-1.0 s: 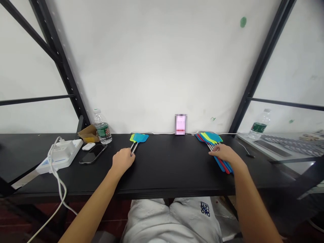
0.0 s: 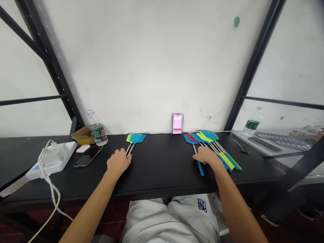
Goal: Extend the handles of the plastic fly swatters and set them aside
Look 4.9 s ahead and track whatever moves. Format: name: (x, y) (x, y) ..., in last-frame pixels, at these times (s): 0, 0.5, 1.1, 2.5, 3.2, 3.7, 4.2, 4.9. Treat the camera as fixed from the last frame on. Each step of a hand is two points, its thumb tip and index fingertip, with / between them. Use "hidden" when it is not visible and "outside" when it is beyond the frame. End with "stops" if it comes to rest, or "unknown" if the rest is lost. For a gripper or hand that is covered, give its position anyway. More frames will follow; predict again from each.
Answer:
blue fly swatter: (195, 151) (203, 154) (167, 154) (163, 161) (165, 158) (165, 158) (164, 157) (180, 149)
left hand: (130, 154)/(123, 155) (142, 147)/(139, 148) (171, 143)/(171, 152) (176, 153)/(172, 160) (175, 150)/(172, 157) (176, 152)/(174, 157) (174, 151)/(173, 156) (177, 156)/(175, 160)
right hand: (195, 157)/(199, 158) (205, 160)/(211, 164) (170, 163)/(172, 164) (177, 145)/(178, 151) (180, 143)/(178, 146) (179, 143)/(179, 149) (179, 143)/(179, 148) (193, 139)/(192, 146)

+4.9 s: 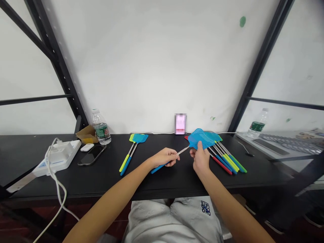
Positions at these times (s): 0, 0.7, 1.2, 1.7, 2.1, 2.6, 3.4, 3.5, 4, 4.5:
blue fly swatter: (184, 150) (186, 149) (184, 148) (186, 148) (186, 148) (174, 141) (173, 142) (173, 143) (173, 143) (176, 146)
left hand: (181, 157)/(179, 161) (181, 155)/(176, 160) (180, 153)/(175, 159) (181, 153)/(175, 159) (180, 153)/(174, 159) (169, 148)/(166, 154) (166, 148)/(164, 153) (166, 148)/(164, 153) (168, 147)/(168, 148) (176, 147)/(175, 146)
right hand: (198, 140)/(196, 147) (190, 141)/(185, 148) (186, 142)/(182, 149) (190, 141)/(184, 148) (191, 141)/(184, 148) (176, 134)/(174, 142) (174, 135)/(183, 144) (174, 135)/(183, 144) (173, 138)/(179, 146) (175, 140)/(181, 147)

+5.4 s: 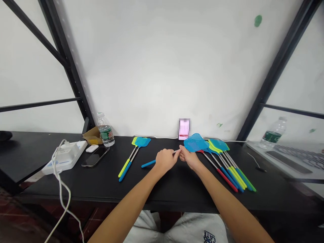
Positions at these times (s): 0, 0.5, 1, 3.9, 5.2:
blue fly swatter: (178, 151) (188, 149) (187, 149) (178, 153) (179, 154)
left hand: (179, 151)/(173, 157) (176, 155)/(171, 160) (176, 155)/(170, 160) (184, 151)/(184, 155) (185, 152)/(185, 154)
right hand: (179, 146)/(185, 154) (196, 141)/(199, 148) (195, 140)/(198, 148) unknown

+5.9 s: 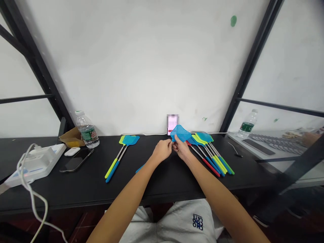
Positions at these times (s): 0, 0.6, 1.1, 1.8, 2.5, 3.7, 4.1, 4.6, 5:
blue fly swatter: (167, 146) (166, 147) (164, 149) (164, 149) (163, 150) (172, 144) stops
left hand: (171, 143)/(172, 147) (170, 144)/(170, 148) (169, 147)/(168, 150) (168, 146)/(168, 148) (168, 146)/(168, 148) (168, 149)/(166, 153) stops
right hand: (175, 135)/(175, 141) (176, 134)/(177, 140) (175, 137)/(176, 142) (172, 140)/(173, 145) (171, 141)/(173, 146) unknown

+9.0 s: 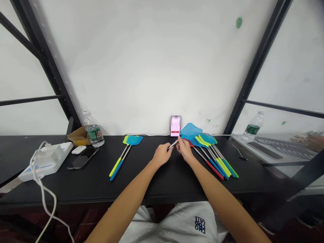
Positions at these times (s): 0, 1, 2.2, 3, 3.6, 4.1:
blue fly swatter: (174, 144) (130, 149) (128, 153) stops
red fly swatter: (202, 157) (196, 152) (178, 147) (186, 146) (181, 143) (184, 141)
left hand: (172, 147)/(171, 151) (131, 154)/(127, 152) (166, 159)/(162, 159) (183, 165)/(178, 166) (169, 153)/(168, 156) (168, 154)/(166, 157)
right hand: (178, 137)/(176, 144) (187, 147)/(190, 147) (172, 143)/(177, 147) (187, 134)/(187, 140) (183, 135)/(182, 144) (190, 133)/(185, 140)

